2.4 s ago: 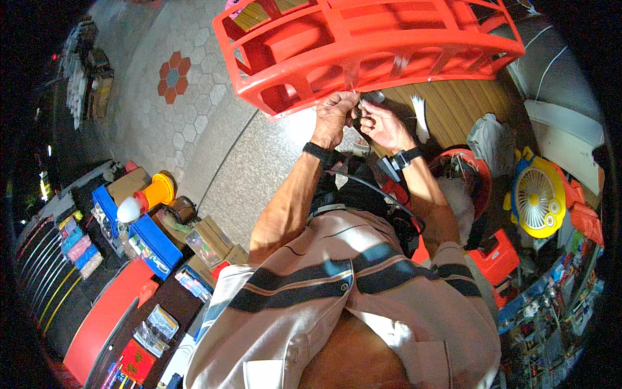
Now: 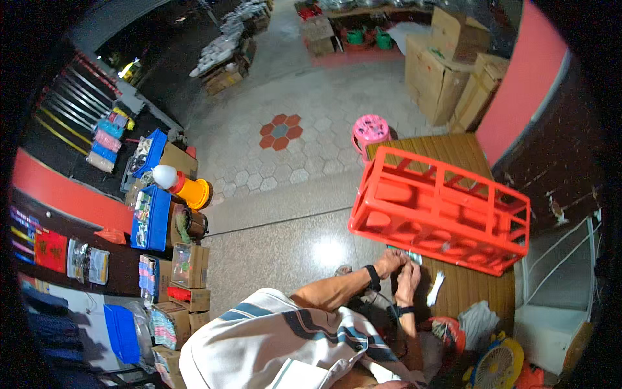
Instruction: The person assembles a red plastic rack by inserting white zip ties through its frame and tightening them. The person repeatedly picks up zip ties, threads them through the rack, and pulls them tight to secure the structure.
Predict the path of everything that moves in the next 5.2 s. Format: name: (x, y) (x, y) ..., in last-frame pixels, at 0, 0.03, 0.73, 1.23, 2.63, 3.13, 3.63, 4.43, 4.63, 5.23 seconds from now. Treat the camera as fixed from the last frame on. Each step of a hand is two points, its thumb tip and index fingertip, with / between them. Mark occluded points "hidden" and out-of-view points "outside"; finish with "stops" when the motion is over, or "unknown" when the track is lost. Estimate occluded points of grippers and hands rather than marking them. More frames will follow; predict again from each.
single white zip tie: hidden hidden hidden hidden (408, 255) (397, 239) stops
left hand: (406, 258)/(406, 262) (407, 257)/(406, 262) (410, 256)/(408, 259) (406, 253)/(408, 254) (408, 264)/(403, 267) (394, 246)/(395, 249) (396, 249)/(394, 255) (395, 245)/(396, 249) stops
right hand: (410, 261)/(404, 262) (410, 261)/(404, 263) (409, 263)/(406, 265) (405, 263)/(404, 264) (419, 248)/(413, 254) (408, 235)/(399, 239) (409, 239)/(400, 242) (400, 240)/(397, 239) (396, 240)/(394, 239) (406, 236)/(397, 238)

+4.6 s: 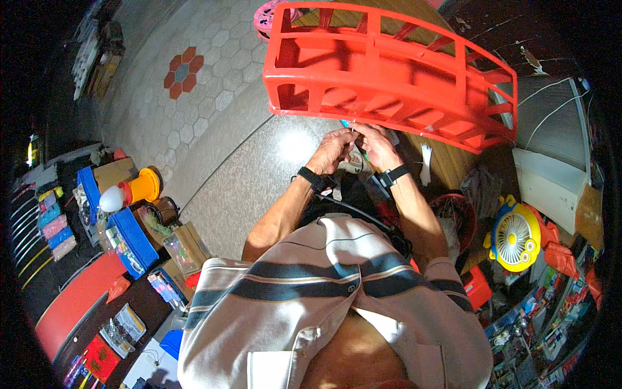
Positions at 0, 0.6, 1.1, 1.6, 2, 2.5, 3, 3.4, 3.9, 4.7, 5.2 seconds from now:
left hand: (354, 137)/(357, 140) (356, 132)/(355, 138) (358, 131)/(355, 138) (358, 115)/(355, 124) (356, 134)/(358, 138) (352, 135)/(356, 138) (354, 133)/(356, 137) (355, 133)/(358, 134) (354, 136)/(353, 140) (354, 136)/(358, 137) (353, 123)/(352, 127)
right hand: (356, 126)/(353, 125) (366, 116)/(356, 121) (366, 118)/(357, 123) (365, 122)/(357, 123) (363, 120)/(354, 124) (362, 120)/(354, 125) (359, 125)/(354, 126) (360, 124)/(356, 124) (359, 123)/(355, 127) (359, 123)/(351, 126) (363, 120)/(357, 124)

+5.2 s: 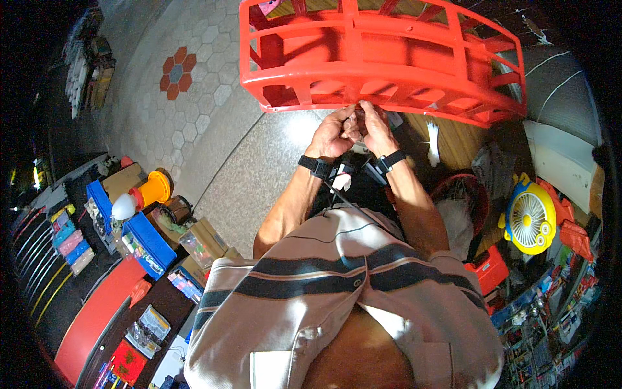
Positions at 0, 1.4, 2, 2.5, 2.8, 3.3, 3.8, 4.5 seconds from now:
left hand: (350, 107)/(350, 112) (346, 116)/(349, 119) (349, 104)/(348, 110) (340, 112)/(342, 117) (343, 115)/(345, 123) (351, 131)/(353, 136) (337, 118)/(339, 127) (339, 119)/(344, 124)
right hand: (362, 102)/(356, 107) (358, 102)/(351, 105) (356, 101)/(350, 101) (360, 107)/(352, 104) (351, 116)/(343, 122) (350, 109)/(342, 111) (352, 104)/(343, 108) (348, 110)/(353, 109)

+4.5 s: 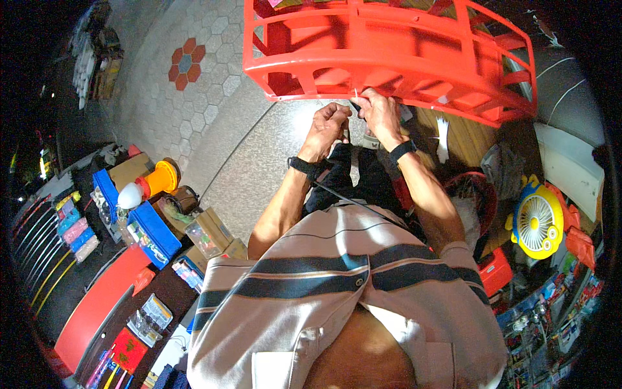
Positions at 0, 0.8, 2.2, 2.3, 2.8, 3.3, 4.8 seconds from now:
left hand: (348, 111)/(352, 116) (351, 97)/(346, 98) (361, 112)/(359, 118) (360, 111)/(359, 118) (363, 111)/(365, 117) (361, 112)/(365, 116) (360, 96)/(356, 101)
right hand: (357, 102)/(362, 101) (367, 110)/(368, 105) (359, 102)/(357, 103) (360, 103)/(358, 103) (360, 98)/(355, 101) (359, 97)/(356, 104) (368, 105)/(362, 100)

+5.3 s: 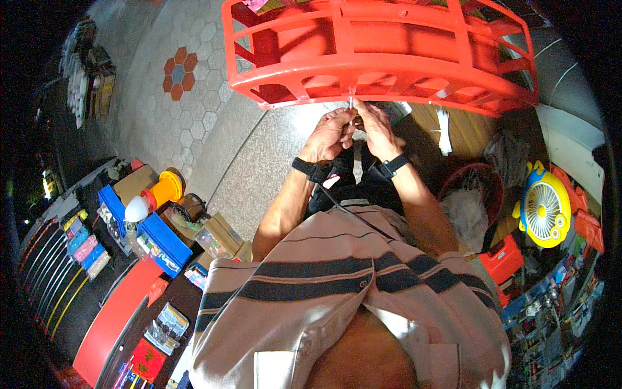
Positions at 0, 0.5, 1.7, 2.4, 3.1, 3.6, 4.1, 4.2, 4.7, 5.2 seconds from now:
red plastic rack: (379, 51) (379, 51) (379, 51) (387, 43) (379, 49) (382, 43) (385, 36) (387, 36) (383, 41) (379, 42)
single white zip tie: (351, 103) (351, 101) (405, 87) stops
left hand: (352, 113)/(355, 118) (355, 112)/(358, 124) (274, 118)/(279, 127) (268, 94)/(254, 78) (330, 132)/(318, 120) (335, 136)/(323, 129) (310, 113)/(315, 118) (311, 106)/(318, 115) (321, 105)/(325, 107) (320, 103)/(326, 105)
right hand: (358, 102)/(350, 110) (354, 103)/(344, 108) (358, 109)/(363, 99) (376, 88)/(372, 88) (382, 100)/(379, 102) (384, 100)/(376, 108) (385, 97)/(379, 105) (384, 97)/(380, 106) (386, 98)/(380, 101) (364, 118)/(361, 115)

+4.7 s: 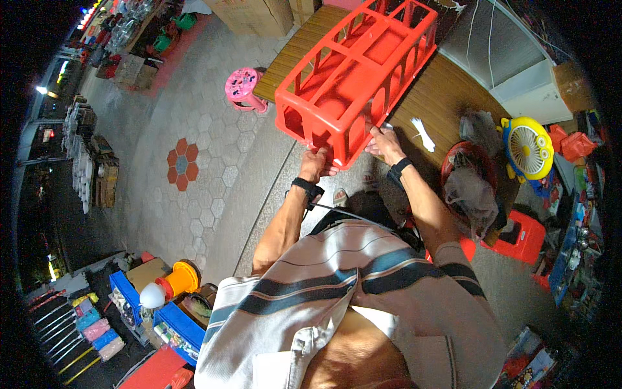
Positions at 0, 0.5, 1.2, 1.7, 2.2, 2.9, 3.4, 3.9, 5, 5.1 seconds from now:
left hand: (324, 148)/(328, 151) (323, 145)/(328, 148) (329, 176)/(332, 178) (398, 166)/(397, 170) (400, 161)/(399, 165) (404, 162)/(399, 162) (401, 160)/(400, 163) (404, 161)/(404, 164) stops
right hand: (372, 127)/(368, 133) (361, 146)/(358, 148) (420, 139)/(426, 139) (415, 144)/(411, 143) (410, 147)/(406, 146) stops

